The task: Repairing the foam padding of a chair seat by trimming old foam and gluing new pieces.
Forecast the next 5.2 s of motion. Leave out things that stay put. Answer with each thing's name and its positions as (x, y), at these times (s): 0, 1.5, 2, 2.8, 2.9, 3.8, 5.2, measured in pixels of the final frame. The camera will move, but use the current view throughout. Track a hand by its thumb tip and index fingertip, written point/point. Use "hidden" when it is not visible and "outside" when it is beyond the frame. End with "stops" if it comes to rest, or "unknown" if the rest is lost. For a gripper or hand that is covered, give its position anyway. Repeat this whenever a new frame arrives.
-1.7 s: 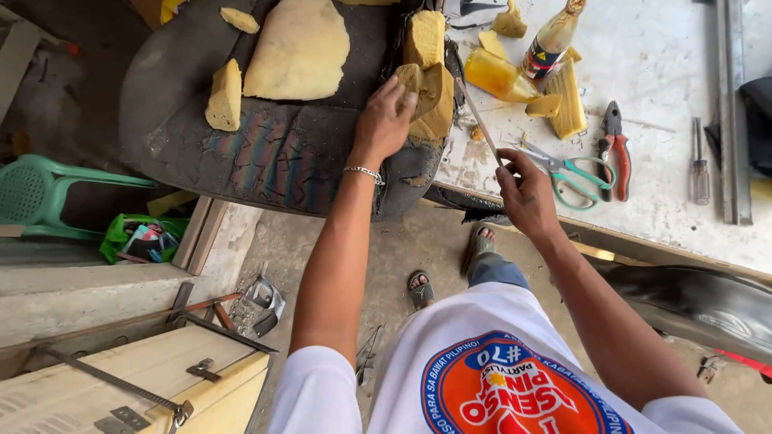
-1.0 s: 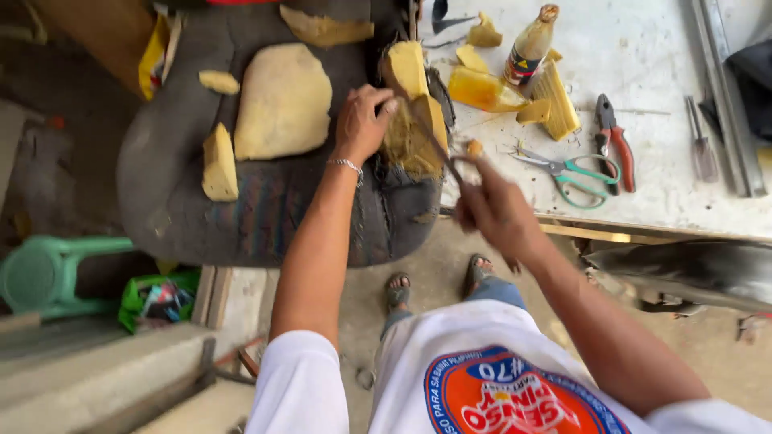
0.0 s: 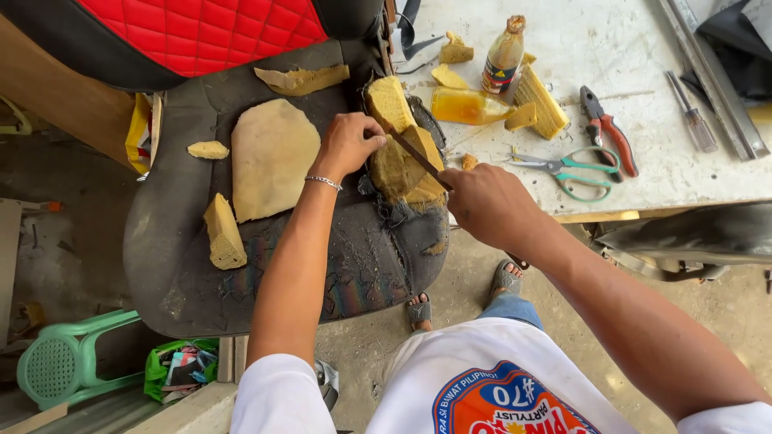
hacksaw blade: (437, 175) (405, 159) (418, 191) (432, 231) (431, 232) (403, 197) (416, 239)
left hand: (381, 139)/(383, 137) (377, 136)/(380, 139) (377, 135)/(379, 140) (373, 159)/(365, 148) (376, 152)/(368, 145) (366, 141)/(369, 141) (350, 151)/(352, 152)
right hand: (459, 196)/(455, 198) (419, 181)/(414, 180) (434, 213)/(428, 210) (450, 265)/(440, 231) (451, 263)/(442, 236) (413, 210)/(402, 187) (433, 277)/(428, 250)

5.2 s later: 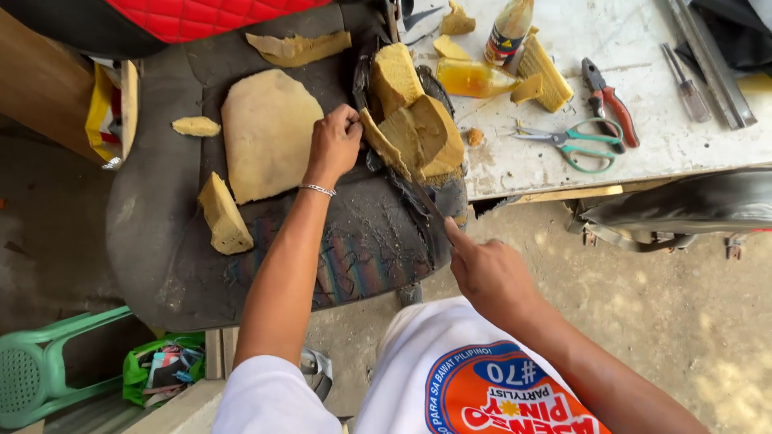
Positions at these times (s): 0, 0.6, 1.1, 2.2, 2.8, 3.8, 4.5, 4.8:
hacksaw blade: (437, 215) (424, 201) (429, 191) (396, 167) (411, 176) (408, 188) (452, 166) (452, 178)
ridged foam slice: (382, 142) (373, 141) (372, 139) (373, 145) (377, 149) (376, 154) (284, 141) (284, 141)
left hand: (357, 126)/(359, 127) (375, 137)/(362, 121) (373, 138)/(363, 122) (373, 143)/(370, 133) (368, 141)/(365, 135) (361, 148)/(366, 132) (382, 137)/(378, 135) (374, 142)/(372, 130)
right hand: (458, 253)/(448, 225) (449, 251)/(438, 214) (455, 233)/(451, 207) (427, 200)/(411, 178) (436, 208)/(422, 182) (424, 206)/(422, 204) (466, 196)/(458, 161) (468, 203)/(455, 169)

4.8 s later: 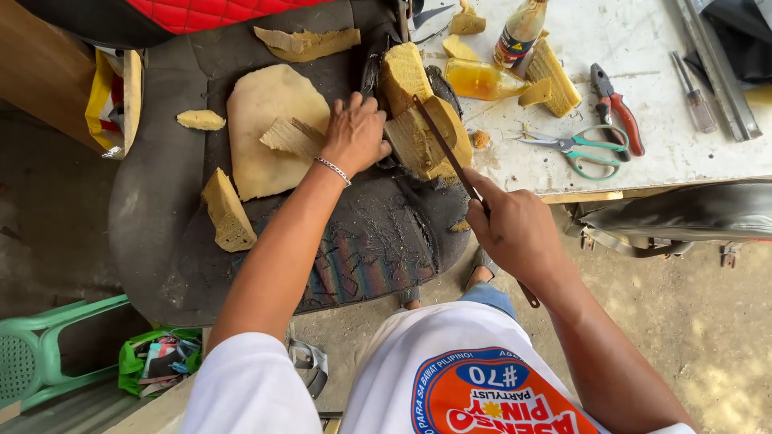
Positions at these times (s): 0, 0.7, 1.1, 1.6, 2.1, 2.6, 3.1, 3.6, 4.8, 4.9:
hacksaw blade: (464, 181) (424, 159) (424, 158) (426, 154) (484, 161) (517, 150) (544, 154) (556, 141) (460, 185) (458, 198)
left hand: (383, 140)/(381, 127) (379, 133)/(377, 129) (373, 129)/(385, 130) (385, 134)/(389, 125) (370, 116)/(385, 119) (397, 159)/(386, 156) (405, 148)/(399, 141) (374, 152)/(366, 134) (411, 161)/(403, 131) (415, 172)/(404, 125)
right hand: (480, 207)/(468, 171) (445, 192)/(440, 174) (443, 195)/(436, 174) (449, 192)/(441, 169) (497, 192)/(488, 152) (528, 165)/(519, 159) (564, 171)/(551, 165) (580, 157)/(565, 153) (476, 220)/(465, 182) (481, 235)/(469, 201)

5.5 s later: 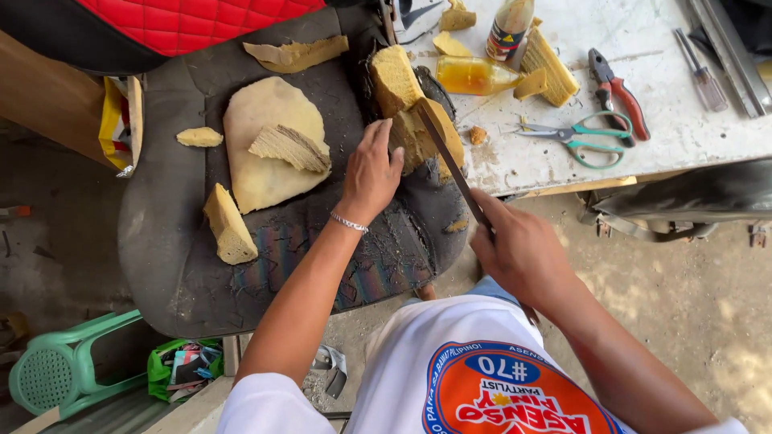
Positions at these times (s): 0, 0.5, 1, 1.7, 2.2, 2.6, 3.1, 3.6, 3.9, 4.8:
hacksaw blade: (464, 190) (457, 178) (444, 134) (456, 132) (431, 115) (428, 114) (409, 97) (407, 98) (409, 99) (402, 94)
left hand: (398, 148)/(391, 122) (395, 158)/(381, 145) (361, 103)/(355, 78) (345, 81)/(360, 74) (367, 70)/(362, 63) (366, 67)/(365, 63) (365, 71)/(368, 69) stops
right hand: (484, 228)/(471, 192) (472, 203)/(461, 177) (458, 155)/(442, 129) (464, 150)/(454, 120) (451, 147)/(443, 135) (450, 146)/(442, 136) (431, 135)/(428, 132) (430, 136)/(427, 133) (434, 136)/(430, 137) (419, 116)/(414, 87)

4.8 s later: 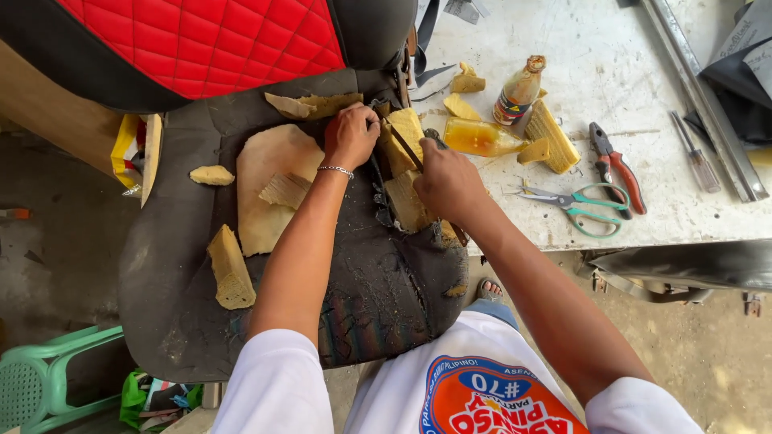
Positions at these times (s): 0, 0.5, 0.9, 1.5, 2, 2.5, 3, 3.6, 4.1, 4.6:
hacksaw blade: (413, 157) (399, 145) (402, 157) (395, 169) (524, 157) (457, 194) (500, 182) (457, 123) (458, 126) (478, 149)
small foam scrap: hidden (386, 126) (385, 128) (378, 127) (407, 110) (558, 184) stops
left hand: (375, 126)/(377, 126) (376, 127)/(377, 129) (373, 126)/(374, 130) (368, 127)/(368, 129) (391, 113)/(396, 118) (381, 169)/(375, 151) (374, 144)/(373, 128) (410, 165)/(385, 160) (424, 150)/(401, 125) (418, 141)/(406, 123)
right hand: (427, 179)/(425, 151) (412, 171)/(411, 162) (418, 182)/(415, 174) (411, 195)/(412, 191) (527, 173)/(525, 150) (473, 212)/(462, 191) (509, 193)/(495, 169) (460, 143)/(457, 145) (442, 143)/(445, 144) (494, 157)/(486, 160)

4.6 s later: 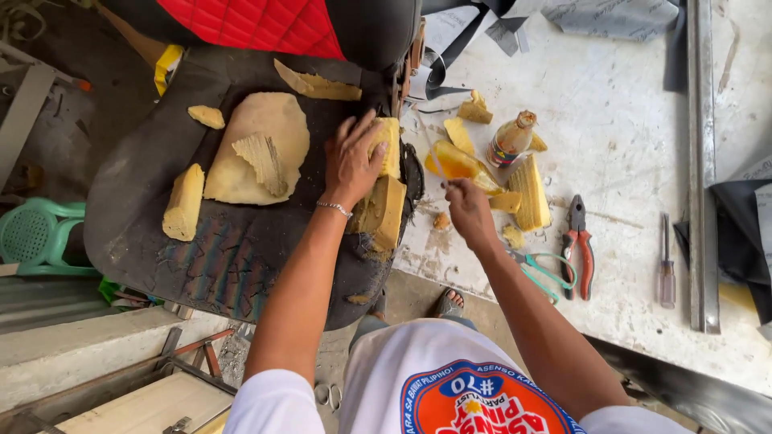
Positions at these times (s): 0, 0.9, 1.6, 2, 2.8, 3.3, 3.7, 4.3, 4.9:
hacksaw blade: (442, 172) (402, 164) (402, 183) (401, 191) (391, 159) (398, 180) (395, 162) (401, 186) (402, 164)
left hand: (384, 145)/(381, 124) (377, 137)/(379, 121) (382, 142)/(376, 116) (382, 141)/(378, 119) (381, 142)/(379, 123) (380, 143)/(380, 123) (381, 145)/(378, 123) (408, 119)/(403, 126) (420, 111)/(415, 115)
right hand: (450, 186)/(447, 185) (419, 211)/(413, 180) (413, 227)/(410, 200) (416, 229)/(411, 205) (407, 195)/(401, 174) (413, 226)/(410, 202) (411, 212)/(407, 188) (410, 226)/(409, 199) (415, 205)/(407, 174)

